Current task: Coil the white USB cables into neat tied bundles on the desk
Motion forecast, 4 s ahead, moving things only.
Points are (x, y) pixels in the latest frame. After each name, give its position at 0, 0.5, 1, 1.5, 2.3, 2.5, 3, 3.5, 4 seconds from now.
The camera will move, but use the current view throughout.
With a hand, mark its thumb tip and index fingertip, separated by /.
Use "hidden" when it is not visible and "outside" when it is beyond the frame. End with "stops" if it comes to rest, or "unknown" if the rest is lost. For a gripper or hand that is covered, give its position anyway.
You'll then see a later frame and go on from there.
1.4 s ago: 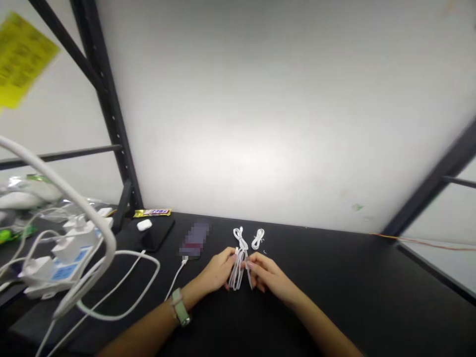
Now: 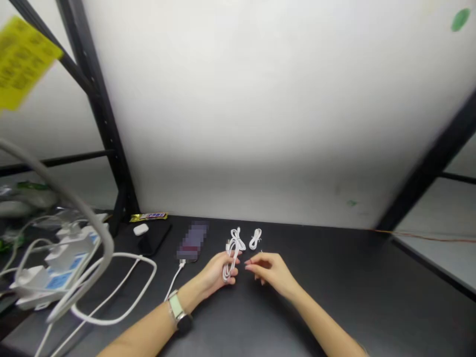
white USB cable: (231, 261) (229, 261) (235, 266) (240, 266) (243, 260) (243, 261) (243, 266) stops
left hand: (236, 260)/(239, 253) (231, 251)/(240, 256) (235, 272)/(244, 265) (242, 265)/(246, 266) (243, 256)/(246, 259) (244, 256)/(246, 259) (246, 258)/(250, 259) (243, 258)/(240, 264) (243, 257)/(238, 262)

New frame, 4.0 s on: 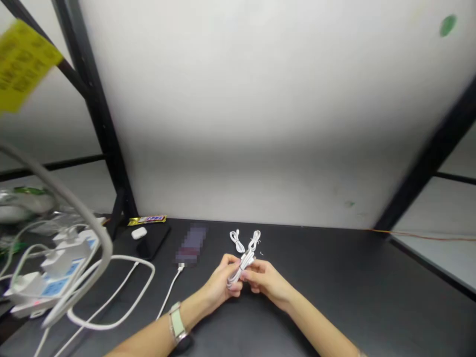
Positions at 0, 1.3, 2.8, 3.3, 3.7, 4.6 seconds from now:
white USB cable: (241, 268) (242, 266) (242, 282) (241, 291) (243, 279) (244, 272)
thin dark twist tie: hidden (242, 265) (243, 281) (244, 287) (245, 277) (245, 273)
left hand: (241, 260)/(237, 265) (242, 260)/(248, 262) (242, 280)/(250, 276) (246, 287)/(251, 281) (247, 280)/(250, 270) (250, 279)/(247, 266)
right hand: (242, 274)/(238, 270) (246, 264)/(250, 272) (249, 280)/(245, 284) (248, 288)/(243, 290) (248, 283)/(245, 285) (249, 272)/(249, 275)

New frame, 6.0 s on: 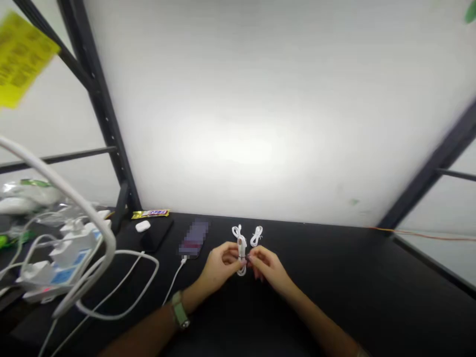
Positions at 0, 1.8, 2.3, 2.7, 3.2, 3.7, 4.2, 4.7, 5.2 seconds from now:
white USB cable: (242, 257) (227, 248) (228, 247) (224, 242) (226, 234) stops
white USB cable: (256, 236) (256, 236) (256, 236) (256, 236) (255, 235) (257, 238) (238, 248) (240, 250) (241, 250)
thin dark twist tie: (258, 237) (258, 237) (258, 237) (258, 237) hidden hidden hidden (243, 251) (244, 252)
left hand: (246, 262)/(244, 251) (236, 255)/(234, 245) (239, 262)/(235, 246) (230, 257)/(230, 241) (230, 250)/(228, 244) (240, 264)/(241, 261) (239, 250)/(238, 248) (242, 254)/(241, 248) (244, 256)/(242, 250)

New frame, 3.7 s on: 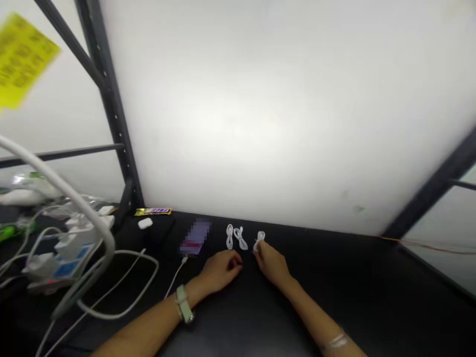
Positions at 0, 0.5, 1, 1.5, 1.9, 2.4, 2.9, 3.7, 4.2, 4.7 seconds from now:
white USB cable: (259, 241) (239, 250) (241, 252) stops
left hand: (241, 267)/(242, 264) (240, 252)/(239, 250) (243, 256)/(242, 250) (245, 258)/(244, 252) (244, 259)/(244, 252) (245, 259)/(244, 252) (244, 256)/(242, 250) stops
right hand: (257, 252)/(258, 252) (239, 270)/(237, 270) (248, 251)/(247, 260) (249, 256)/(249, 262) (248, 257)/(249, 260) (248, 258)/(249, 258) (248, 253)/(250, 252) (244, 256)/(248, 259) (249, 258)/(246, 255) (247, 254)/(247, 258)

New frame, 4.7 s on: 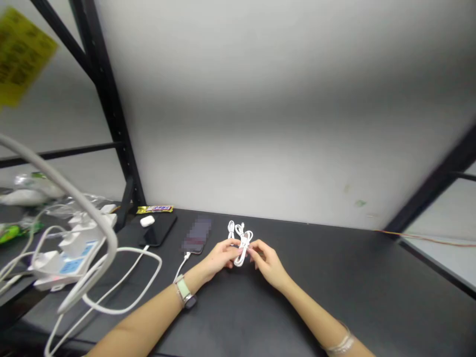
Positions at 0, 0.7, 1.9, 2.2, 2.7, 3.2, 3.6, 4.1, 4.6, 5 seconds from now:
white USB cable: (243, 250) (249, 257) (245, 256) (245, 254) (246, 255) (244, 257) (247, 268) (247, 269) (245, 269) (243, 270)
left hand: (244, 250)/(245, 247) (248, 261)/(250, 244) (246, 260)/(250, 249) (245, 259)/(248, 256) (240, 258)/(252, 244) (239, 252)/(241, 255) (222, 252)/(226, 243) (204, 239)/(203, 232) (224, 260)/(226, 255) (243, 266)/(244, 258)
right hand: (249, 250)/(248, 253) (256, 245)/(253, 247) (249, 250)/(250, 251) (246, 253)/(248, 255) (249, 257)/(247, 256) (250, 248)/(253, 253) (261, 262)/(267, 264) (295, 263)/(298, 270) (258, 267)/(262, 268) (247, 259)/(249, 261)

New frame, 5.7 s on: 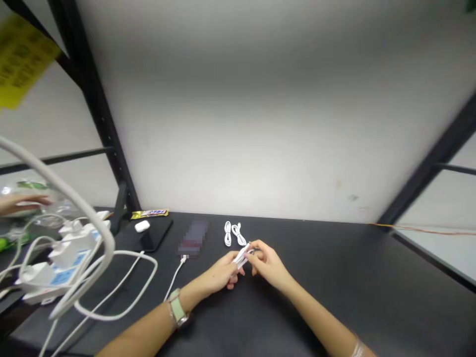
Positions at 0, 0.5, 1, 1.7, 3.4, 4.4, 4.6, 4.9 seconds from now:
white USB cable: (241, 258) (246, 268) (238, 251) (234, 245) (242, 259) (240, 250) stops
left hand: (242, 267)/(246, 258) (247, 278)/(247, 274) (243, 260)/(242, 263) (241, 250)/(237, 257) (254, 274)/(246, 268) (240, 247)/(242, 254) (242, 248)/(244, 252) (242, 250)/(245, 248)
right hand: (245, 253)/(248, 252) (244, 252)/(249, 263) (261, 248)/(263, 245) (256, 248)/(253, 252) (244, 257)/(239, 257) (245, 253)/(241, 256) (241, 258)/(241, 258) (245, 256)/(244, 265)

